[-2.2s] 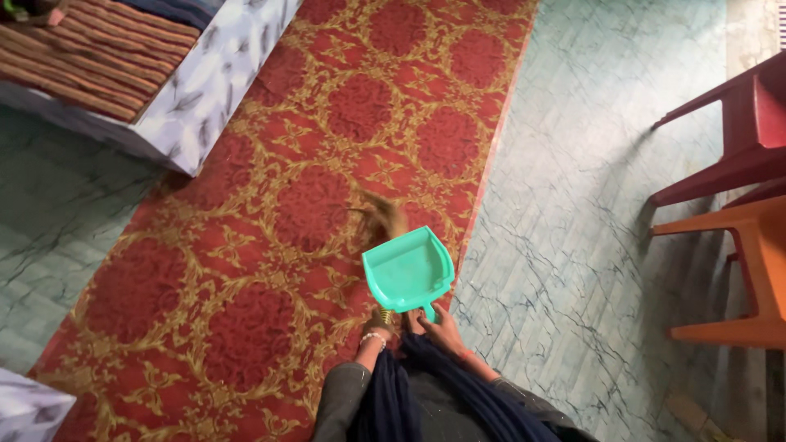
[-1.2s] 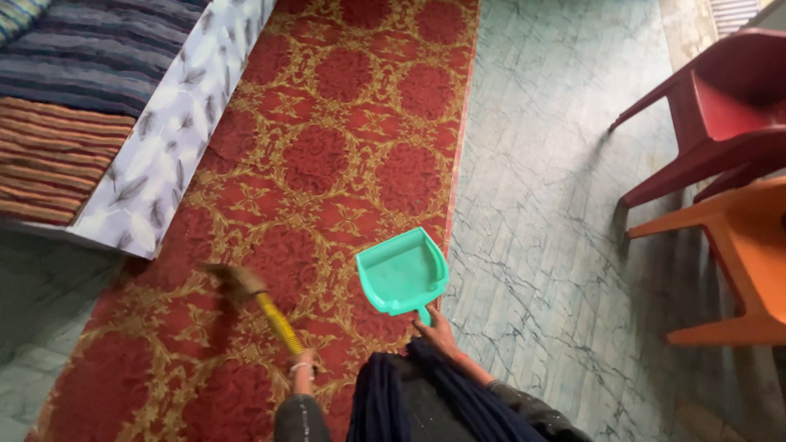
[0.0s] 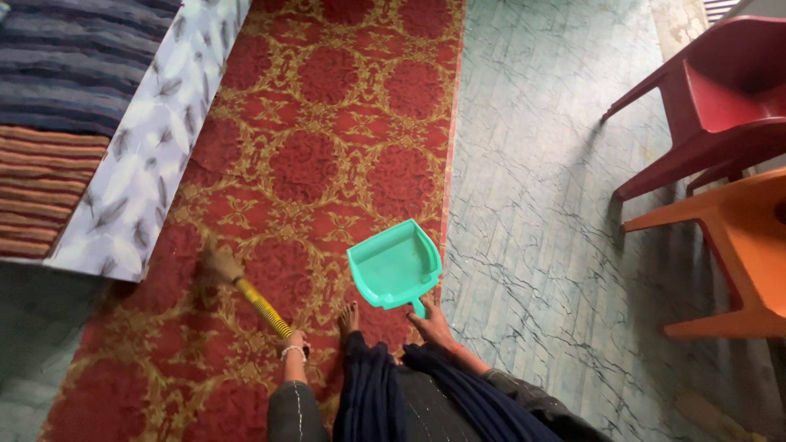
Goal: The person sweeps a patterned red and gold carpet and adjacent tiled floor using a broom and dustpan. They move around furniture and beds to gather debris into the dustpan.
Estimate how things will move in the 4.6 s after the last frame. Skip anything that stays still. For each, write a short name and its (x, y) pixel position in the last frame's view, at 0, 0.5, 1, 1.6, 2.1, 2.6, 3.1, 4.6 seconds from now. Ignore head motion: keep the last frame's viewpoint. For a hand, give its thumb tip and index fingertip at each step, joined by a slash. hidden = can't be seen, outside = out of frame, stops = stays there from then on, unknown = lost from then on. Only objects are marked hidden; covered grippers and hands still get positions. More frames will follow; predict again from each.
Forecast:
green plastic dustpan: (395, 266) (383, 228) (350, 213) (375, 193) (383, 191) (377, 190) (401, 196) (386, 155)
broom with yellow handle: (253, 296) (347, 258) (315, 251) (270, 201) (356, 241) (288, 168) (336, 185) (352, 193)
left hand: (304, 329)/(302, 338) (351, 300)/(343, 303) (303, 277)/(293, 280) (295, 241)/(287, 249) (352, 255)/(343, 250) (304, 226)/(293, 227) (342, 230)/(331, 228) (351, 222)/(342, 221)
right hand: (408, 313)/(414, 298) (391, 272)/(398, 260) (362, 256)/(367, 244) (379, 235)/(385, 231) (383, 234)/(391, 229) (379, 227)/(393, 214) (398, 233)/(415, 227) (389, 195)/(396, 188)

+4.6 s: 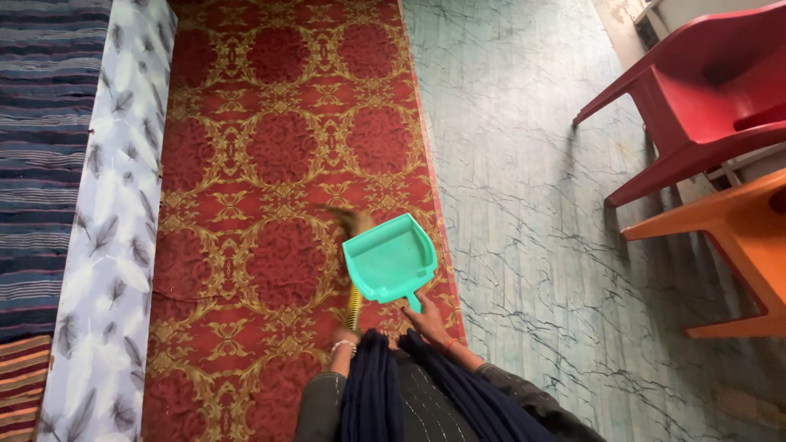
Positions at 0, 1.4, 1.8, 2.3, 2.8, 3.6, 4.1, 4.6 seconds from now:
green plastic dustpan: (391, 260) (404, 255) (386, 241) (389, 243) (389, 238) (374, 224) (394, 219) (377, 210)
broom with yellow handle: (355, 292) (369, 288) (359, 285) (254, 256) (351, 269) (254, 237) (306, 248) (368, 263)
left hand: (363, 327)/(351, 325) (376, 306)/(362, 305) (355, 310)/(340, 299) (297, 299)/(286, 302) (360, 310)/(353, 308) (294, 283)/(287, 288) (334, 279)/(326, 281) (363, 282)/(356, 275)
right hand: (405, 308)/(408, 293) (414, 301)/(416, 295) (399, 285)/(403, 278) (400, 287)/(405, 279) (396, 282)/(402, 271) (384, 262)/(386, 263) (398, 257)/(402, 257) (382, 249)/(384, 246)

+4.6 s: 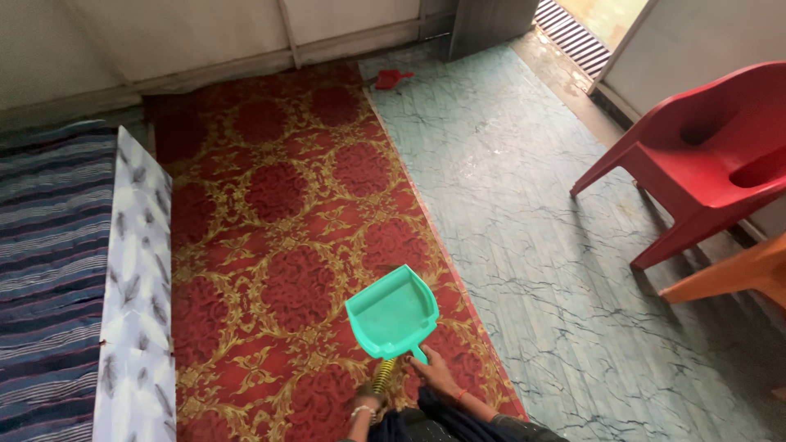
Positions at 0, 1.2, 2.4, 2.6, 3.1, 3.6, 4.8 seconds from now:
green plastic dustpan: (393, 314) (439, 312) (414, 261) (422, 257) (416, 253) (412, 253) (409, 243)
broom with yellow handle: (386, 367) (373, 316) (319, 307) (375, 284) (375, 283) (314, 288) (310, 261)
left hand: (385, 391)/(375, 384) (391, 369)/(381, 372) (353, 334)/(348, 339) (393, 323)/(387, 326) (372, 275)/(376, 280) (356, 282)/(353, 286) (328, 282)/(317, 274)
right hand: (407, 357)/(407, 352) (446, 355)/(448, 354) (426, 304)/(427, 302) (433, 300)/(435, 302) (426, 294)/(426, 294) (425, 293)/(424, 293) (420, 284)/(421, 285)

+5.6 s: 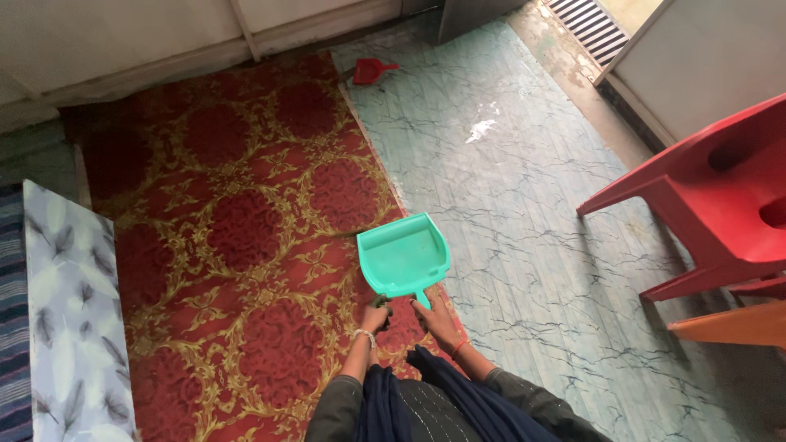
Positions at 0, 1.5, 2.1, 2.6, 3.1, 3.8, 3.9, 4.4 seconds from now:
green plastic dustpan: (404, 257) (394, 237) (393, 234) (396, 230) (402, 226) (390, 234) (396, 236) (403, 242)
broom with yellow handle: (382, 302) (383, 283) (288, 253) (359, 258) (363, 251) (305, 254) (329, 250) (363, 264)
left hand: (394, 305)/(395, 294) (388, 294)/(385, 290) (321, 282)/(316, 283) (371, 289)/(369, 293) (358, 266)/(357, 269) (332, 292)/(326, 292) (347, 293)/(340, 292) (369, 283)/(364, 280)
right hand: (412, 302)/(413, 300) (401, 281)/(401, 279) (398, 277)/(399, 277) (399, 273)/(401, 275) (404, 271)/(406, 271) (396, 277)/(398, 277) (401, 279)/(403, 279) (405, 283)/(408, 283)

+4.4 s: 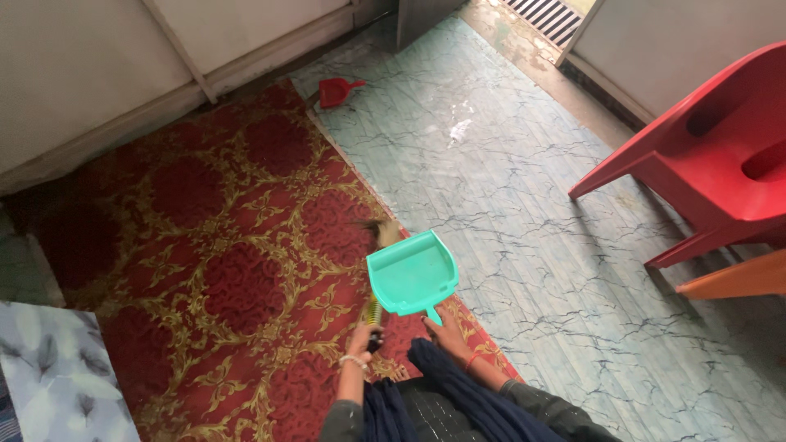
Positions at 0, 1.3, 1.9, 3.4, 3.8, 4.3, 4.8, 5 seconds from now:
green plastic dustpan: (413, 274) (376, 251) (376, 218) (436, 196) (455, 207) (464, 208) (481, 204) (488, 204)
broom with yellow handle: (373, 302) (360, 301) (279, 249) (333, 220) (401, 233) (423, 228) (404, 195) (430, 199)
left hand: (384, 321)/(378, 318) (372, 315)/(366, 308) (314, 276)/(298, 276) (362, 244)/(349, 243) (420, 266)/(405, 259) (427, 247)/(415, 230) (421, 233)/(406, 225) (434, 235)/(423, 226)
right hand: (422, 316)/(424, 315) (391, 293)/(393, 292) (392, 258)/(390, 254) (440, 236)/(439, 239) (458, 247)/(458, 249) (461, 247)/(461, 249) (473, 238)/(473, 241) (477, 236)/(477, 240)

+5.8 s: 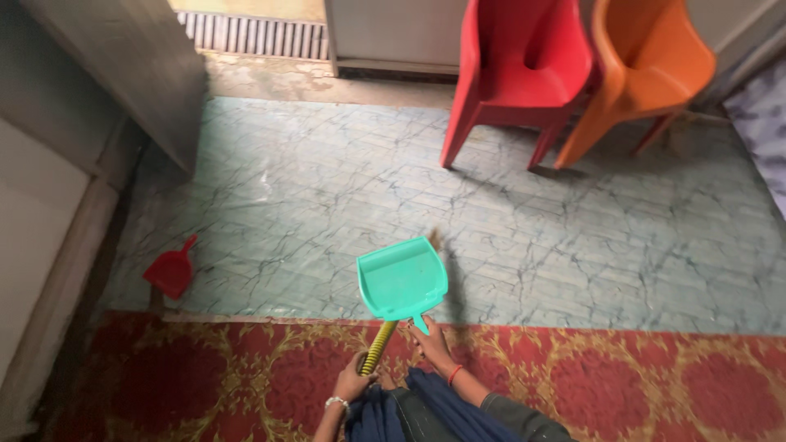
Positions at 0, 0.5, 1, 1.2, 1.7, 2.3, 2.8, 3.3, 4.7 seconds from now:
green plastic dustpan: (403, 280) (430, 314) (453, 343) (460, 353) (480, 371) (470, 431) outside outside outside
broom with yellow handle: (386, 330) (356, 338) (393, 324) (417, 386) (411, 376) (395, 346) outside (447, 433) outside
left hand: (383, 371)/(370, 342) (342, 382)/(335, 362) (364, 397)/(363, 369) (399, 417)/(400, 388) (380, 409)/(381, 387) (374, 400)/(371, 389) outside outside outside
right hand: (409, 326)/(410, 323) (427, 363)/(427, 362) (443, 394)/(442, 394) (449, 405)/(449, 404) (459, 419)/(457, 417) outside outside outside outside

